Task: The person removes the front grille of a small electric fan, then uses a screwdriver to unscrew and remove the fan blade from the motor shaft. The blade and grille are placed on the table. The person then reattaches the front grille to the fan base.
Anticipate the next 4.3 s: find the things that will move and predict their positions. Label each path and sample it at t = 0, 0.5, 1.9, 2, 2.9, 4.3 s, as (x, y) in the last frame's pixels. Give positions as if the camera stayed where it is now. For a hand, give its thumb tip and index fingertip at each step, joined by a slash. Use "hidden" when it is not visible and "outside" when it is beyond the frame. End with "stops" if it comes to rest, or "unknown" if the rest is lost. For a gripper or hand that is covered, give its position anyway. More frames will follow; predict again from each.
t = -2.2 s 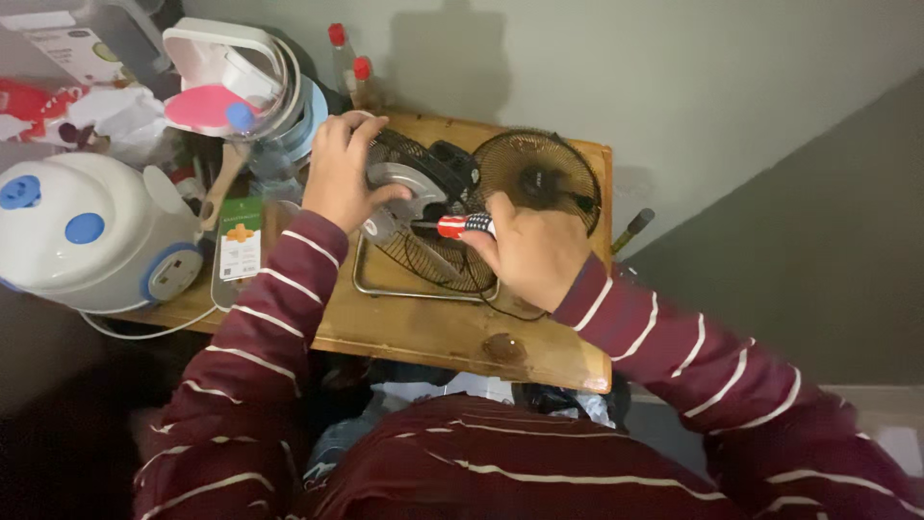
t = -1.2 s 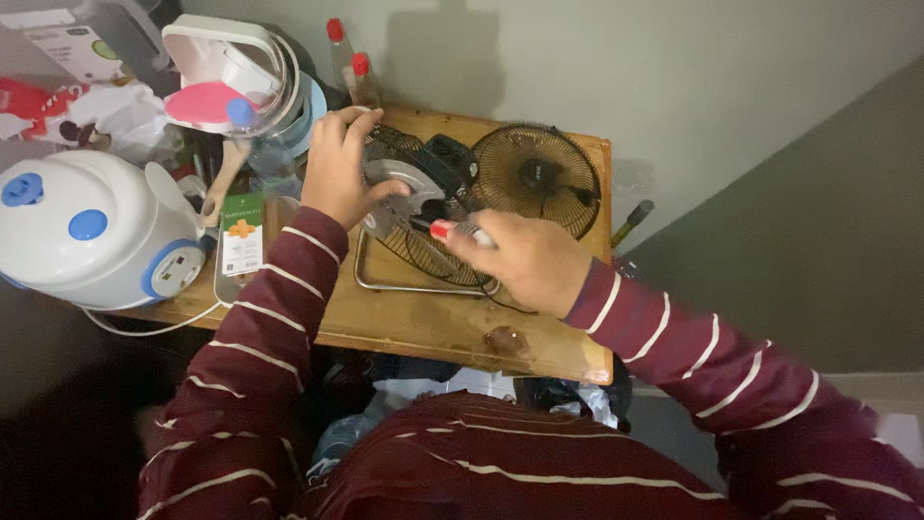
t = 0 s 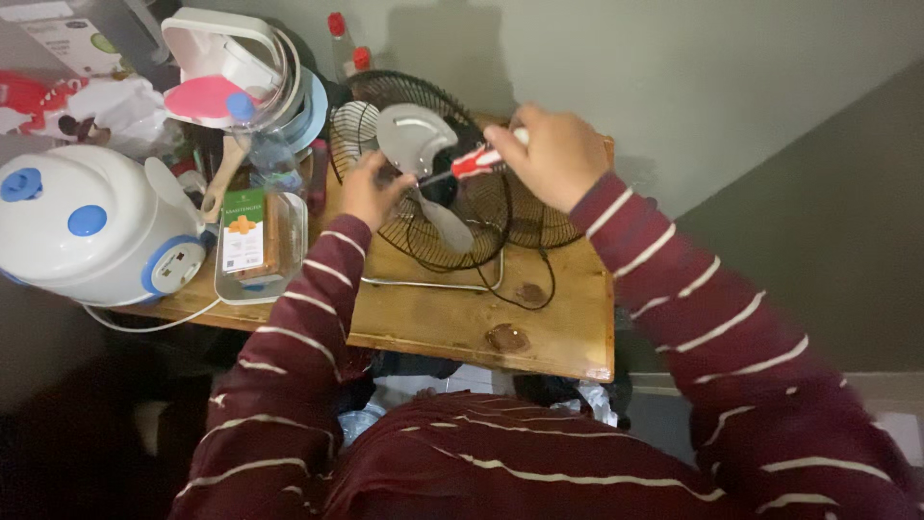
flag-patterned screwdriver: (471, 163) (471, 145) (457, 161) (459, 164) (456, 148) (463, 140)
right hand: (494, 134)/(520, 146) (494, 126)/(514, 116) (476, 154)/(494, 122) (480, 166)/(497, 140) (479, 123)/(470, 109) (497, 138)/(479, 111)

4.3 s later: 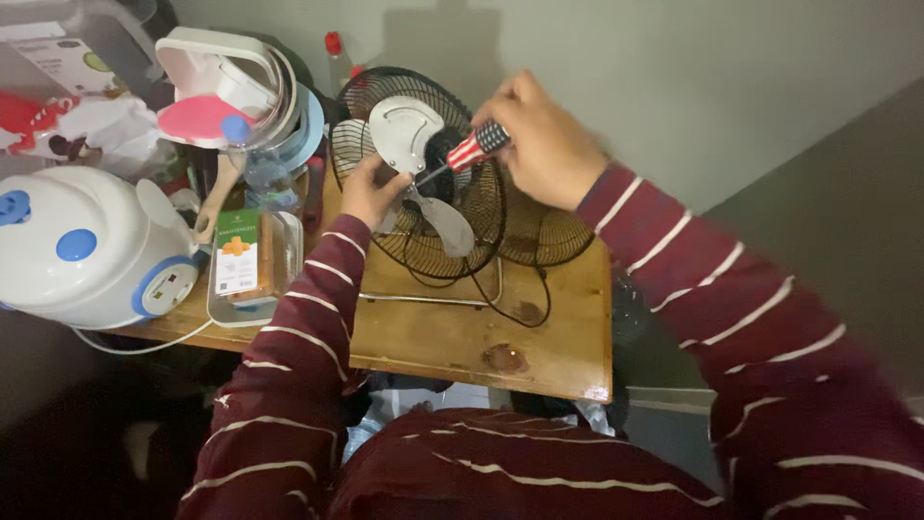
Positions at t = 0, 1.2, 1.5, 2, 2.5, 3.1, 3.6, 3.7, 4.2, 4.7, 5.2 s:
flag-patterned screwdriver: (465, 153) (459, 168) (467, 156) (460, 170) (467, 185) (464, 189) (516, 172) (586, 178) (552, 300) (542, 305) (542, 300)
right hand: (499, 151)/(480, 125) (474, 129)/(489, 100) (491, 162)/(484, 133) (476, 144)/(498, 132) (495, 186)/(495, 171) (489, 197)/(494, 185) (551, 208)/(546, 180) (587, 210)/(606, 183) (562, 323)/(573, 307) (551, 315)/(556, 312) (434, 180)/(434, 178)

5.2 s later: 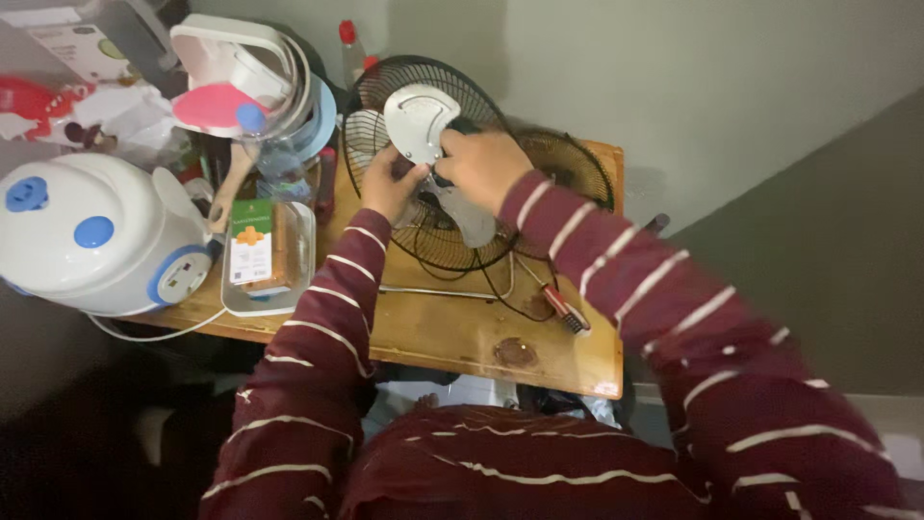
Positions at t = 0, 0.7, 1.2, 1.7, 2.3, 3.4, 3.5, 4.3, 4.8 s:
flag-patterned screwdriver: (557, 303) (557, 303) (557, 303) (557, 303) (555, 312) (504, 170) (504, 170) (503, 176) (510, 172)
right hand: (448, 172)/(449, 170) (434, 167)/(444, 164) (443, 168)/(432, 169) (561, 271)/(574, 262) (557, 323)/(565, 316) (526, 184)/(515, 159) stops

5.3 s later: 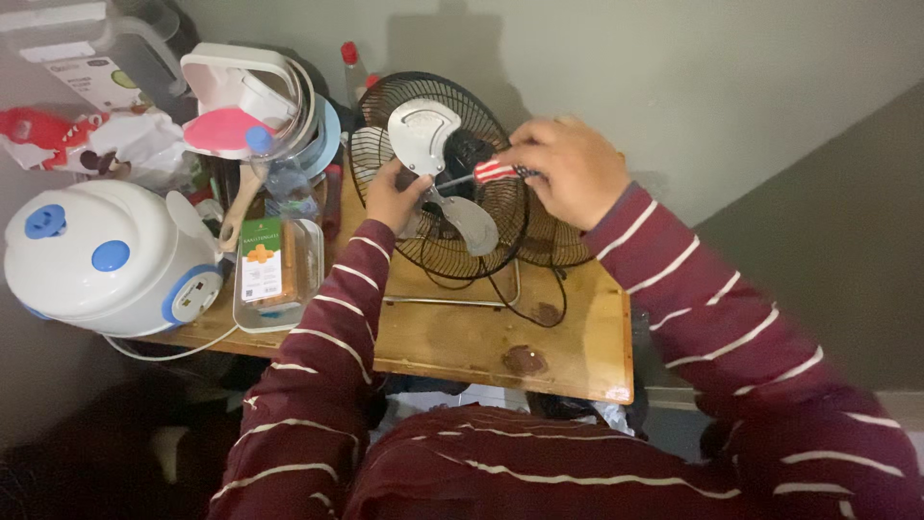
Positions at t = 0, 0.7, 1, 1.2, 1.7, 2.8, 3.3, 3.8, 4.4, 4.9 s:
flag-patterned screwdriver: (491, 172) (486, 150) (488, 151) (488, 153) (483, 157) (489, 173) (500, 170) (493, 176) stops
right hand: (525, 177)/(501, 156) (526, 142)/(530, 98) (526, 139)/(535, 111) (527, 121)/(548, 108) (522, 145)/(524, 112) (520, 178)/(507, 149) (535, 177)/(525, 152) (526, 181)/(515, 158) stops

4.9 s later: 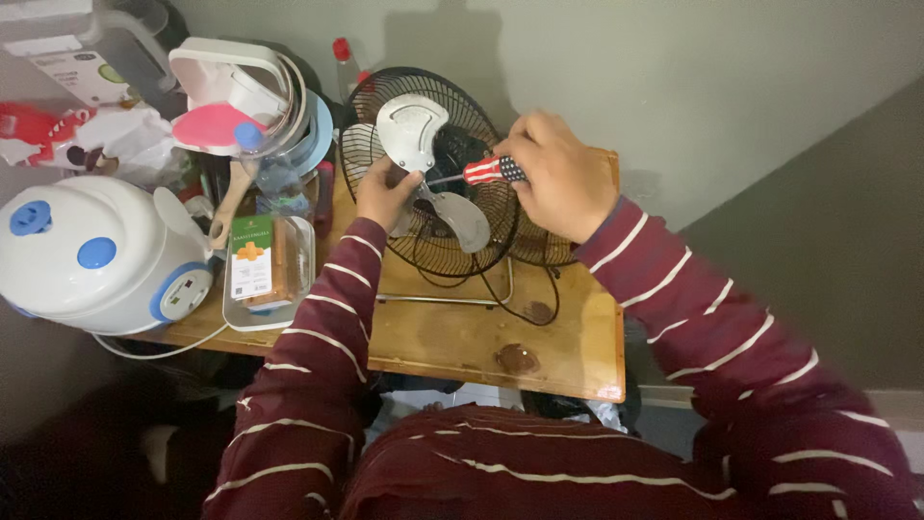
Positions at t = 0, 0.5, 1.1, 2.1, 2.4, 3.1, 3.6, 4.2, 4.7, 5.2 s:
flag-patterned screwdriver: (482, 170) (477, 160) (480, 153) (462, 113) (463, 132) (475, 168) (487, 178) (607, 202) (612, 280) (587, 305)
silver three-wing fan blade: (417, 178) (416, 179) (415, 178) (408, 158) (411, 187) (420, 205) (422, 205) (417, 209) (416, 220) (419, 226)
black fan body with rear grille: (440, 173) (439, 175) (439, 174) (435, 156) (435, 175) (443, 187) (443, 186) (438, 191) (437, 203) (438, 209)
left hand: (419, 176)/(411, 161) (417, 177)/(410, 164) (417, 177)/(408, 164) (409, 153)/(393, 137) (413, 182)/(397, 174) (422, 201)/(400, 195) (423, 201)/(400, 198) (417, 205)/(400, 199) (418, 216)/(406, 214) (422, 222)/(412, 217)
right hand: (517, 178)/(502, 151) (509, 142)/(519, 129) (504, 135)/(512, 114) (501, 108)/(504, 88) (490, 135)/(494, 86) (501, 182)/(499, 145) (515, 189)/(516, 157) (633, 207)/(647, 174) (646, 285)/(651, 273) (615, 314)/(616, 308)

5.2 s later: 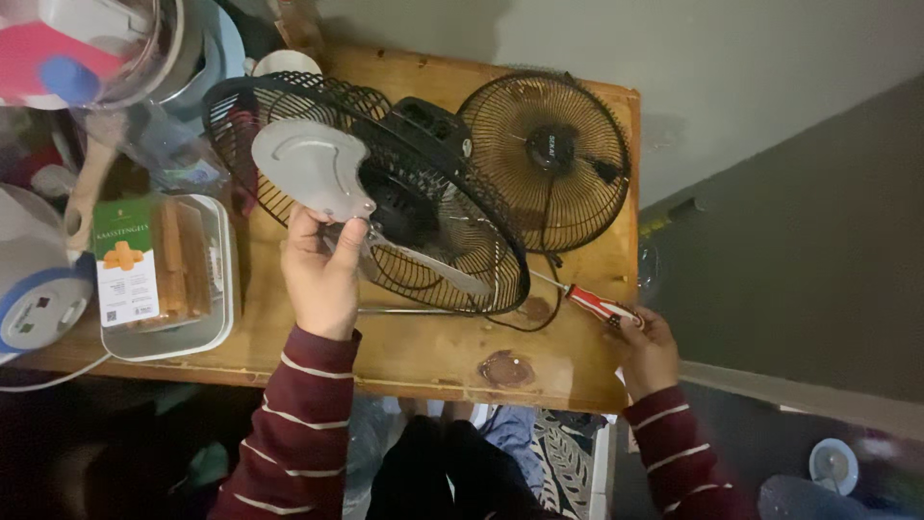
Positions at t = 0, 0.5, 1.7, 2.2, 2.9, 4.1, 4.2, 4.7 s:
flag-patterned screwdriver: (592, 303) (582, 308) (568, 333) stops
silver three-wing fan blade: (358, 228) (353, 236) (360, 252) (356, 256) (368, 159) (434, 283) (531, 157) (538, 112)
black fan body with rear grille: (390, 199) (382, 205) (383, 221) (383, 214) (376, 145) (356, 203) stops
left hand: (362, 222)/(345, 213) (358, 228)/(347, 224) (372, 265)/(362, 240) (379, 260)/(366, 249) (372, 169)/(355, 159) (334, 247)/(343, 216) (333, 241)/(343, 217) (338, 242)/(340, 227)
right hand: (628, 321)/(628, 310) (605, 339)/(620, 326) (447, 402)/(430, 362) (423, 315)/(405, 273) (404, 185)/(417, 170) (488, 309)/(488, 294) (585, 218)/(573, 210) (540, 134)/(543, 127)

